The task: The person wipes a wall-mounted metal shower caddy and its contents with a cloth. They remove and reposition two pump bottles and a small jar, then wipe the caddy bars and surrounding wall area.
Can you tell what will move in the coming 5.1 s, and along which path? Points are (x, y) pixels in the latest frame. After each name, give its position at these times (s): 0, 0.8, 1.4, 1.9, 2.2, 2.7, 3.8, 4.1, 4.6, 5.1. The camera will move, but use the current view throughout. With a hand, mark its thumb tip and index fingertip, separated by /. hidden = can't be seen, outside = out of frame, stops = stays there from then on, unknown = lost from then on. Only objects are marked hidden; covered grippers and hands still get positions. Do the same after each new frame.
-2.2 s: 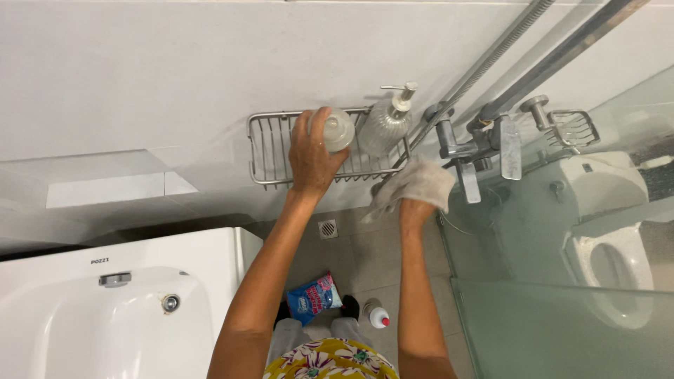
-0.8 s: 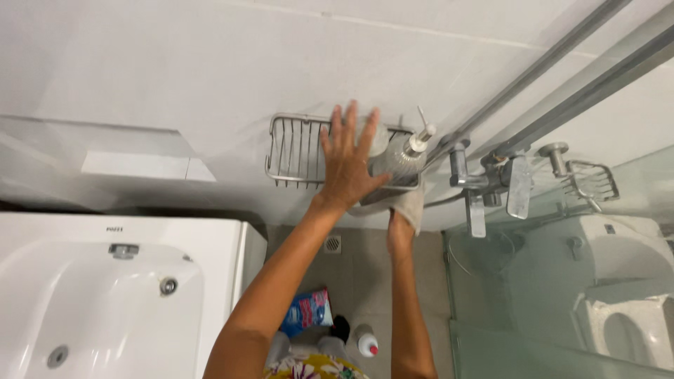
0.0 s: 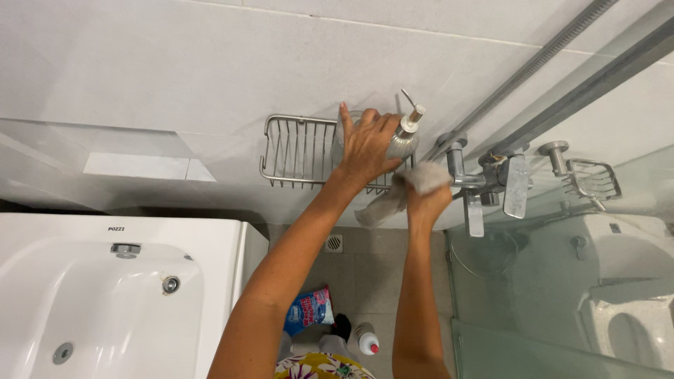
grey cleaning cloth: (405, 189) (441, 214) (299, 184) (396, 204) (311, 227) (266, 193) (217, 185) (255, 127) (279, 158) (278, 160)
left hand: (401, 162)/(402, 121) (386, 239)/(375, 228) (283, 220)/(285, 220) (367, 247)/(366, 237) (294, 227)/(288, 217) (266, 178)/(264, 165) (231, 175)/(229, 157) (284, 146)/(297, 135) (301, 154)/(308, 149) (315, 154)/(316, 155)
right hand: (409, 171)/(421, 167) (437, 196)/(441, 195) (290, 189)/(289, 180) (380, 196)/(387, 192) (314, 236)/(318, 225) (320, 192)/(326, 176) (323, 180)/(334, 177) (324, 180)/(337, 178) stops

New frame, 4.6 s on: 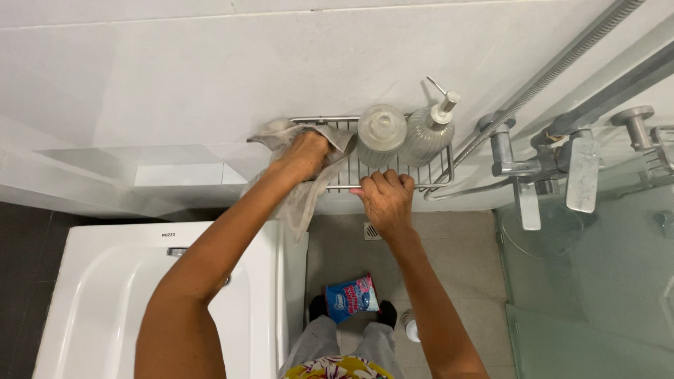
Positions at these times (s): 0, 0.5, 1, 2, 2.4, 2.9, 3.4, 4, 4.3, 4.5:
grey cleaning cloth: (298, 168) (297, 171) (294, 160) (299, 170) (301, 168) (294, 166) (293, 170) (292, 167) (292, 166) (255, 168)
left hand: (320, 162)/(327, 156) (335, 160)/(337, 161) (337, 173)/(347, 173) (336, 160)/(337, 159) (329, 166)/(328, 164) (328, 160)/(328, 159) (324, 165)/(331, 157) (335, 177)/(337, 170) (318, 146)/(325, 138) (241, 154)/(242, 142)

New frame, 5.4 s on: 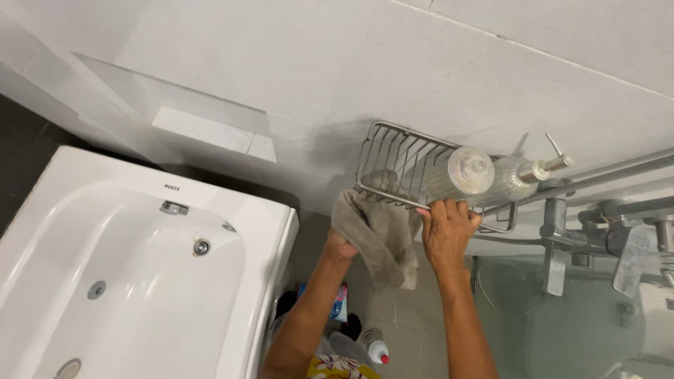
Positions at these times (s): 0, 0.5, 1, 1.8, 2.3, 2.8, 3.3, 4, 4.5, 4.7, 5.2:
grey cleaning cloth: (379, 230) (363, 224) (392, 219) (399, 227) (403, 223) (412, 230) (411, 226) (422, 238) (427, 242) (424, 240) (436, 251)
left hand: (351, 196)/(366, 190) (347, 215)/(362, 201) (391, 204)/(397, 202) (395, 206)/(400, 204) (394, 208)/(406, 204) (405, 207)/(410, 203) (410, 206)/(415, 203) (421, 208)/(424, 205) (426, 205)/(429, 206) (420, 205)/(422, 203) (430, 224)/(436, 222)
right hand: (416, 205)/(430, 211) (414, 205)/(430, 213) (416, 204)/(431, 212) (422, 206)/(431, 211) (429, 210)/(431, 208) (440, 217)/(440, 212) (443, 215)/(442, 209) (438, 214)/(439, 208) (438, 216)/(437, 209) (466, 222)/(462, 214) (494, 224)/(484, 214)

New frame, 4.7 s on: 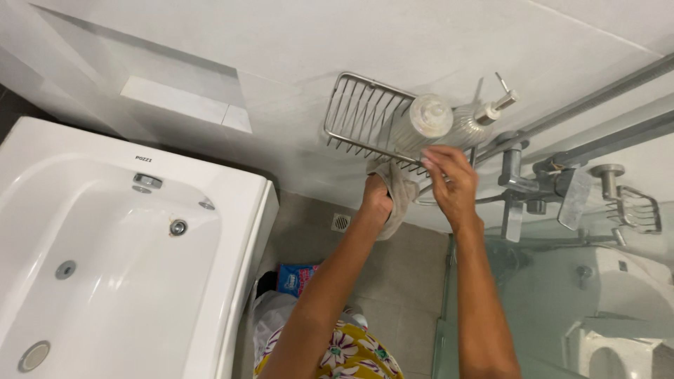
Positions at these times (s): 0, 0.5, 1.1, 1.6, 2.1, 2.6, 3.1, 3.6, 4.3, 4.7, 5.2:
grey cleaning cloth: (396, 196) (405, 200) (412, 186) (413, 180) (428, 189) (431, 185) (391, 185) (321, 141) (345, 148) (331, 161) (337, 162)
left hand: (391, 161)/(393, 159) (399, 174)/(405, 172) (424, 172)/(410, 161) (414, 169)/(413, 165) (424, 173)/(427, 168) (429, 171)/(434, 168) (382, 176)/(397, 164) (309, 124)/(329, 120) (326, 124)/(346, 118) (318, 143)/(338, 136) (325, 138)/(343, 131)
right hand: (429, 161)/(426, 153) (458, 167)/(450, 160) (460, 167)/(449, 171) (457, 166)/(447, 169) (459, 167)/(479, 145) (467, 163)/(477, 143) stops

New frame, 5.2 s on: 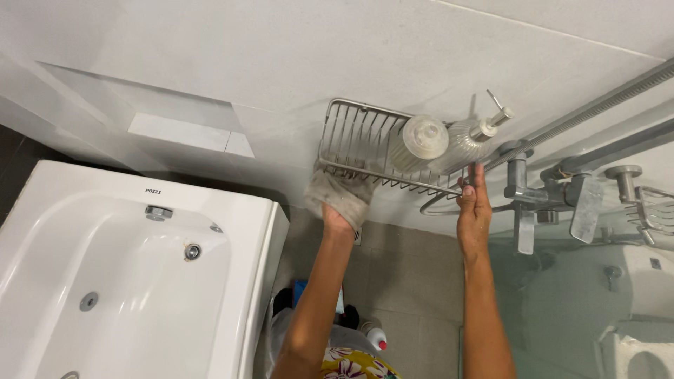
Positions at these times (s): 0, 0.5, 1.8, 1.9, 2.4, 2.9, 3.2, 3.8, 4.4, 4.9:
grey cleaning cloth: (340, 193) (344, 191) (388, 192) (384, 197) (339, 194) (433, 193) (446, 225) (442, 265) (444, 222) (450, 216)
left hand: (327, 171)/(343, 163) (334, 178)/(336, 175) (391, 188)/(392, 181) (393, 189)/(394, 181) (362, 197)/(354, 179) (457, 207)/(462, 196) (465, 215)/(476, 202) (428, 220)/(433, 212) (392, 186)/(398, 183) (394, 182)/(395, 184)
right hand: (468, 186)/(479, 166) (468, 188)/(479, 167) (468, 186)/(479, 166) (468, 187)/(479, 167) (469, 189)/(480, 168) (498, 192)/(476, 166) (509, 207)/(484, 179) (433, 252)/(452, 234) (441, 203)/(446, 193) (438, 195)/(454, 181)

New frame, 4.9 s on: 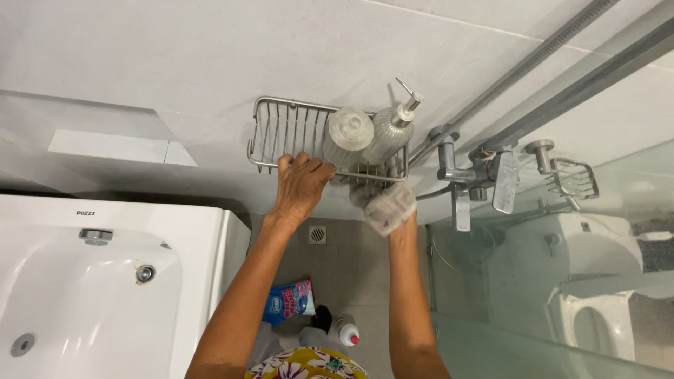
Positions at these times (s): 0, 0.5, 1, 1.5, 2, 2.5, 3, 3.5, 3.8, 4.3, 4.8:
grey cleaning cloth: (385, 202) (398, 193) (390, 191) (388, 200) (379, 216) (360, 227) (358, 214) (357, 214) (362, 213) (366, 210) (384, 211)
right hand: (373, 183)/(386, 168) (363, 170)/(405, 139) (378, 195)/(407, 171) (384, 178)/(413, 158) (373, 184)/(391, 166) (355, 204)/(357, 194) (363, 191)/(358, 185) (360, 186)/(351, 183) (372, 187)/(362, 186) (382, 189)/(370, 185) (399, 175)/(379, 178)

